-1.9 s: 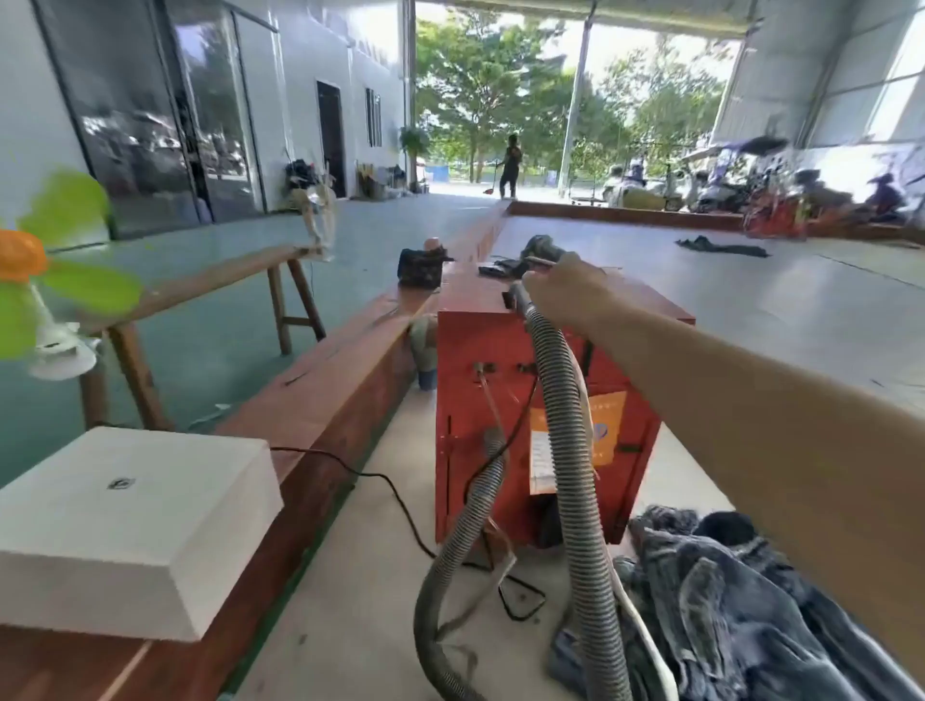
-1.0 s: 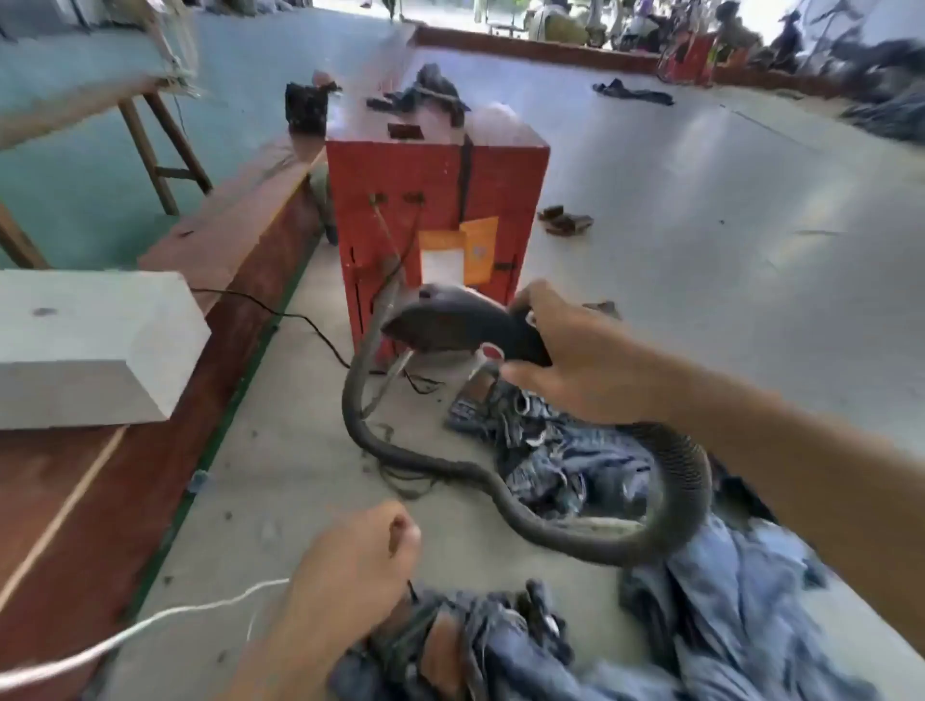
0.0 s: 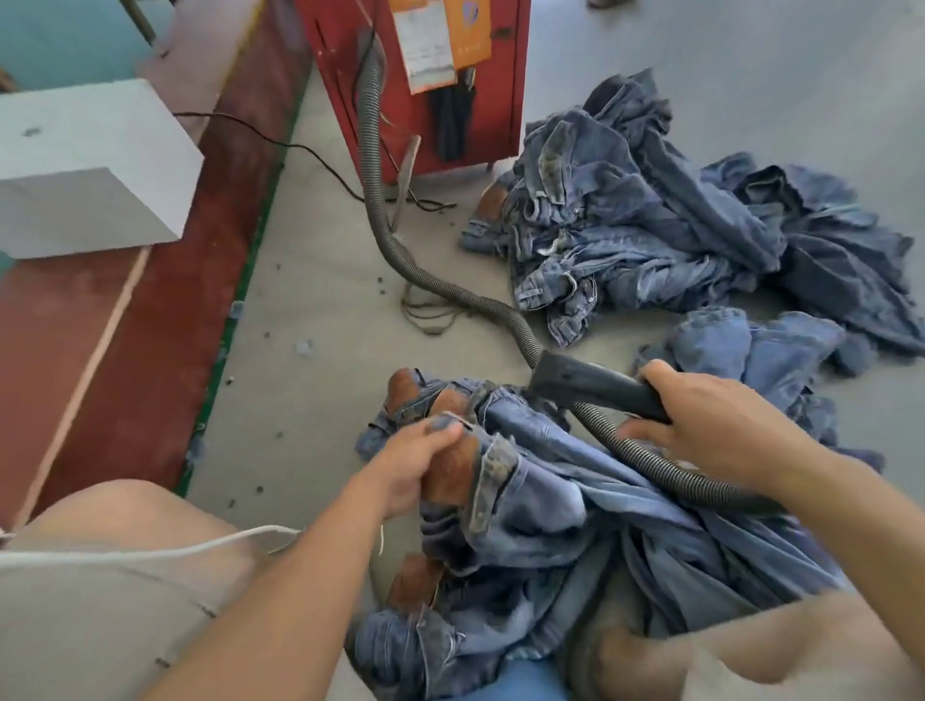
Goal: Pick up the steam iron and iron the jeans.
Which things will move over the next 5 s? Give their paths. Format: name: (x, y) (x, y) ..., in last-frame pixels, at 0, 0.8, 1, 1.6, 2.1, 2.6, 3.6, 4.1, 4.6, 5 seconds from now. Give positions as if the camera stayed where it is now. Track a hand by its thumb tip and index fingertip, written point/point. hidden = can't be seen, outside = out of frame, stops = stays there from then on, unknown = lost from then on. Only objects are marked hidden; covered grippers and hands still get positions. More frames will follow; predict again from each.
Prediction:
black handheld iron with grey hose: (596, 386) (586, 415) (568, 426) (564, 384) (556, 408) (559, 416) (564, 398) (570, 354) (566, 386) (594, 375)
blue jeans with leather patch: (532, 506) (513, 503) (508, 497) (508, 490) (517, 493) (510, 513) (505, 491) (501, 497) (519, 490) (522, 478)
left hand: (463, 431)/(471, 432) (454, 480)/(417, 443) (439, 450)/(441, 435) (448, 473)/(457, 408) (444, 481)/(460, 416) (439, 451)/(451, 443) (427, 420)/(439, 413) (434, 401)/(466, 434) (452, 471)/(450, 470) (465, 469)/(431, 419)
right hand: (620, 429)/(655, 403) (605, 447)/(627, 423) (588, 454)/(605, 428) (568, 406)/(606, 391) (562, 431)/(591, 402) (572, 441)/(590, 409) (578, 426)/(601, 403) (579, 383)/(594, 366) (581, 413)/(594, 393) (609, 407)/(618, 383)

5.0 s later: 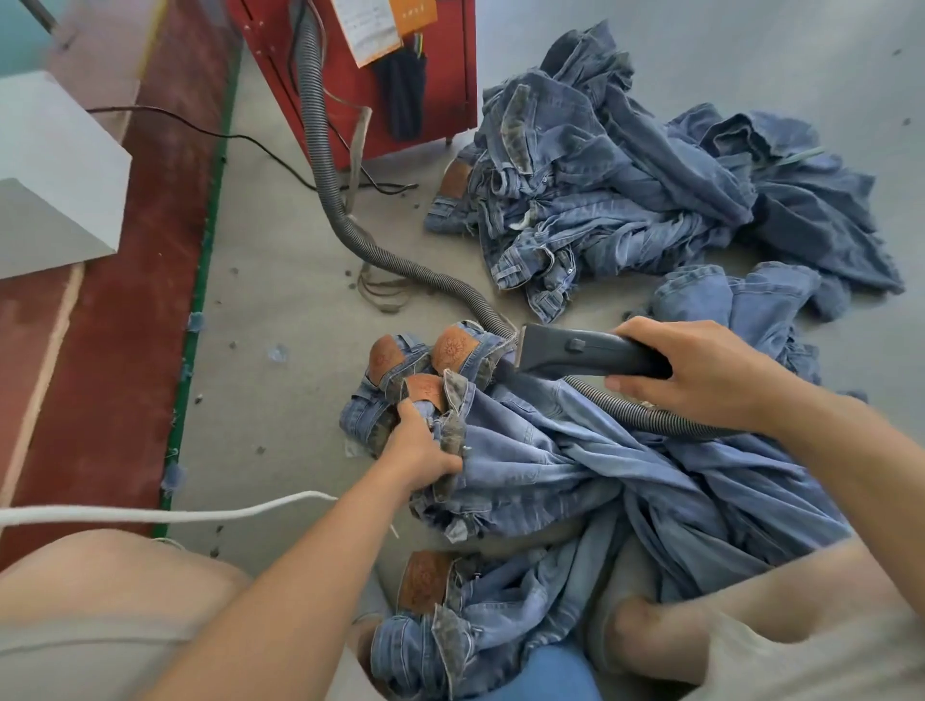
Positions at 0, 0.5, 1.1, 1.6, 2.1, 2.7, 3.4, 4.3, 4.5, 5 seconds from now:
black handheld iron with grey hose: (590, 353) (544, 431) (544, 388) (560, 365) (604, 339) (564, 374) (588, 367) (583, 357) (555, 413) (527, 414)
blue jeans with leather patch: (523, 465) (520, 484) (523, 471) (520, 477) (526, 451) (533, 453) (538, 453) (534, 452) (535, 468) (532, 477)
left hand: (463, 464)/(421, 415) (453, 428)/(468, 418) (455, 416)/(478, 410) (463, 417)/(476, 452) (456, 376)/(487, 398) (453, 373)/(506, 383) (460, 380)/(513, 394) (457, 377)/(519, 389) (451, 371)/(520, 391) (467, 364)/(522, 388)
right hand: (610, 385)/(615, 358) (569, 449)/(569, 425) (561, 414)/(559, 384) (573, 393)/(586, 369) (622, 372)/(624, 345) (577, 401)/(592, 378) (599, 381)/(620, 386) (591, 370)/(616, 376) (565, 431)/(583, 419) (543, 442)/(544, 406)

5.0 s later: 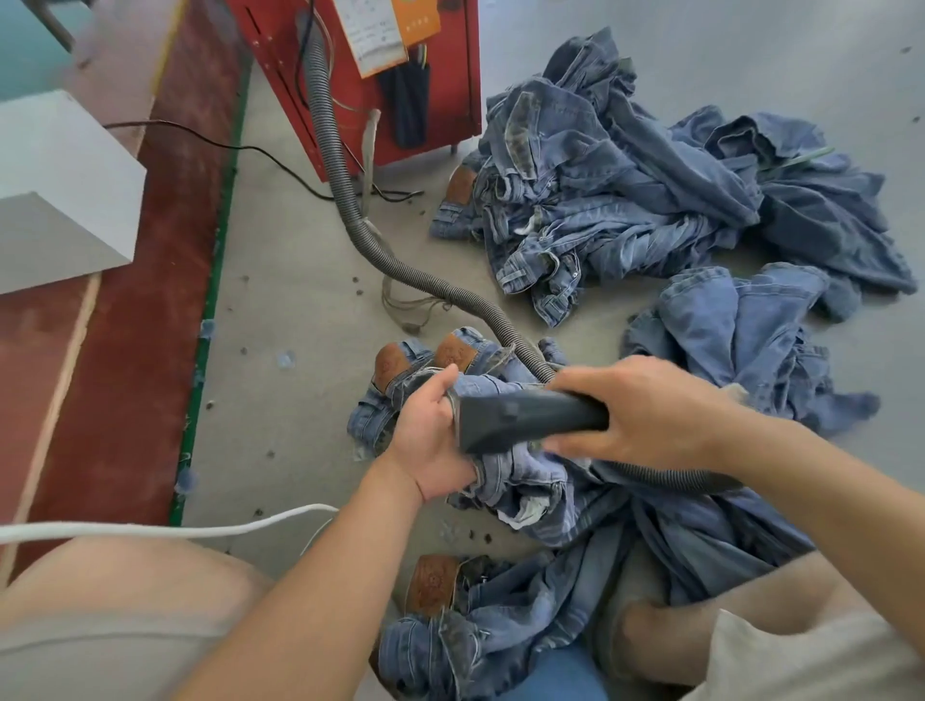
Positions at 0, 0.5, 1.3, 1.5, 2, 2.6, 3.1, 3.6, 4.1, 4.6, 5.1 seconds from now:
black handheld iron with grey hose: (530, 416) (536, 365) (516, 383) (569, 359) (536, 420) (566, 399) (568, 317) (595, 217) (585, 355) (536, 407) (549, 387)
blue jeans with leather patch: (538, 480) (541, 472) (536, 489) (529, 477) (539, 493) (527, 488) (534, 493) (549, 413) (548, 484) (552, 499) (544, 496)
left hand: (472, 368)/(527, 391) (486, 402)/(519, 409) (487, 489)/(514, 458) (498, 451)/(505, 427) (499, 459)/(519, 422) (462, 435)/(488, 424) (502, 451)/(523, 426) (483, 402)/(509, 339) (504, 460)/(514, 440) (459, 394)/(532, 422) (475, 415)/(519, 427)
right hand: (547, 445)/(548, 408) (555, 403)/(552, 363) (527, 413)/(536, 385) (576, 383)/(585, 363) (551, 439)/(557, 410) (578, 418)/(589, 391) (556, 353)/(601, 347) (576, 291)/(605, 283) (596, 400)/(617, 357) (557, 433)/(559, 403) (557, 414)/(577, 387)

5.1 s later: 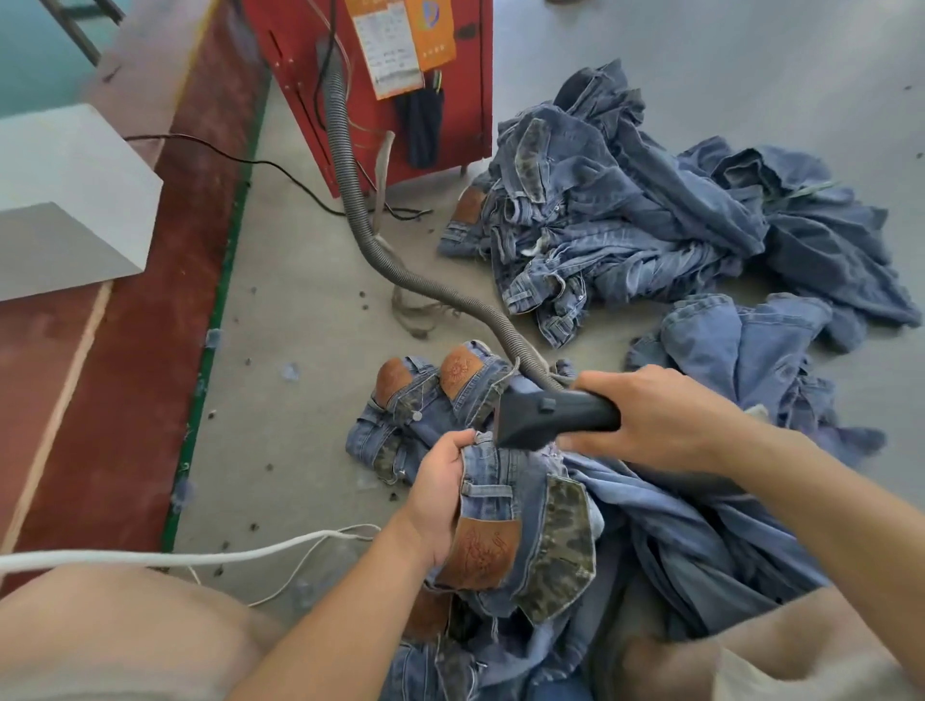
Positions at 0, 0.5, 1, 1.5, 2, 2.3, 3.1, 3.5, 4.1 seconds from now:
black handheld iron with grey hose: (555, 413) (551, 381) (576, 435) (632, 380) (608, 422) (593, 429) (608, 392) (592, 367) (563, 377)
blue jeans with leather patch: (546, 523) (539, 519) (530, 538) (543, 500) (534, 511) (538, 502) (536, 497) (535, 488) (531, 487)
left hand: (479, 438)/(523, 451) (476, 438)/(496, 451) (459, 512)/(449, 508) (480, 407)/(502, 446) (477, 433)/(479, 459) (491, 433)/(514, 452) (492, 431)/(514, 452) (456, 426)/(456, 432) (486, 423)/(502, 432)
right hand: (563, 442)/(583, 414) (555, 413)/(572, 382) (588, 439)/(588, 416) (642, 408)/(645, 379) (624, 434)/(625, 404) (608, 441)/(612, 413) (625, 421)/(621, 397) (600, 399)/(616, 360) (574, 396)/(591, 379)

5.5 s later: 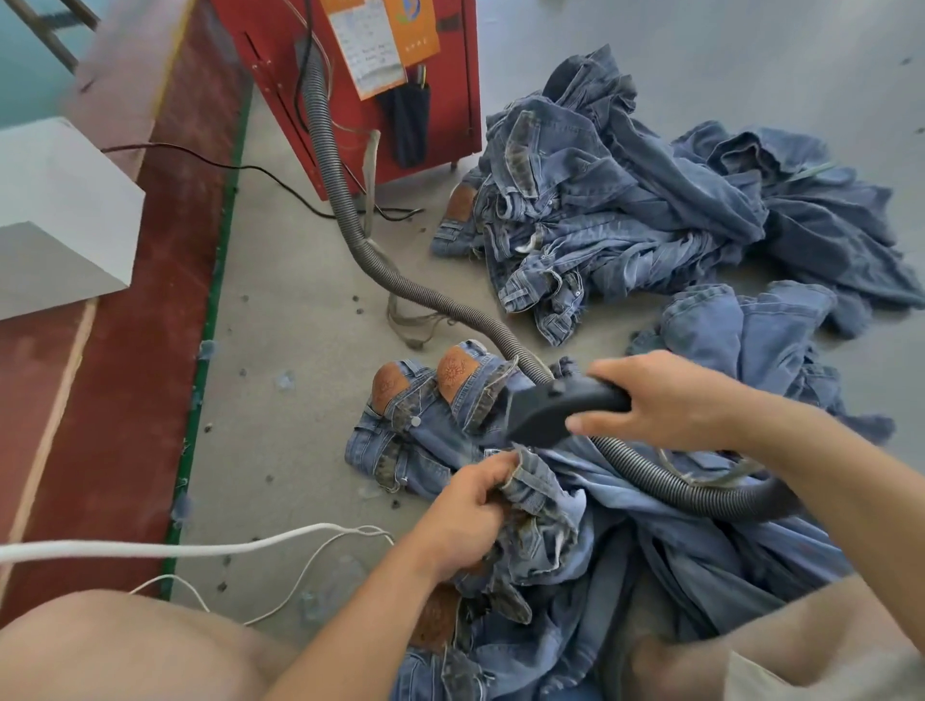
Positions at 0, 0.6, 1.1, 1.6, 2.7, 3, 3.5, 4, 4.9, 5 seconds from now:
black handheld iron with grey hose: (564, 405) (587, 397) (566, 430) (544, 429) (586, 368) (588, 439) (557, 432) (536, 442) (587, 403) (592, 405)
blue jeans with leather patch: (552, 528) (539, 524) (547, 530) (553, 532) (539, 531) (531, 538) (529, 543) (542, 548) (526, 515) (531, 481)
left hand: (511, 505)/(549, 477) (488, 497)/(502, 461) (512, 509)/(534, 468) (514, 512)/(548, 481) (499, 508)/(517, 488) (476, 473)/(468, 492) (435, 441)/(503, 483) (533, 519)/(547, 490) (460, 452)/(473, 438) (450, 444)/(452, 407)
right hand: (568, 421)/(591, 411) (593, 413)/(617, 403) (571, 446)/(594, 428) (551, 450)/(576, 430) (586, 391)/(608, 379) (601, 452)/(598, 422) (569, 454)/(571, 418) (542, 465)/(561, 435) (602, 407)/(581, 377) (606, 415)/(589, 388)

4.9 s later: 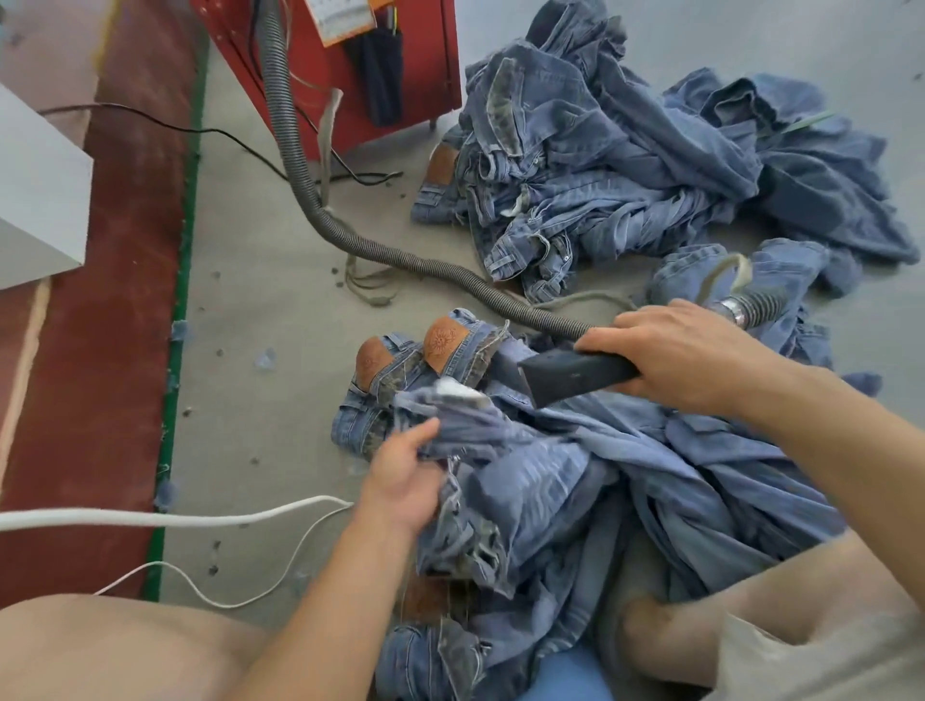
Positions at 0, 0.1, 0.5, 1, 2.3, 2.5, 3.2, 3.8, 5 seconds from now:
black handheld iron with grey hose: (578, 373) (583, 375) (567, 420) (558, 444) (560, 410) (508, 424) (546, 342) (568, 403) (541, 393)
blue jeans with leather patch: (517, 489) (522, 455) (515, 478) (504, 491) (516, 504) (515, 509) (508, 501) (519, 492) (533, 500)
left hand: (448, 428)/(461, 412) (437, 420)/(438, 382) (437, 464)/(457, 421) (395, 400)/(453, 401) (453, 483)/(467, 460) (450, 481)/(465, 460) (432, 429)/(485, 447) (481, 473)/(496, 465) (525, 464)/(445, 439)
right hand: (594, 376)/(571, 346) (598, 384)/(579, 357) (584, 419)/(569, 400) (581, 438)/(562, 421) (588, 415)/(567, 399) (528, 438)/(512, 409) (557, 370)/(553, 343) (591, 410)/(569, 392) (556, 408)/(546, 376)

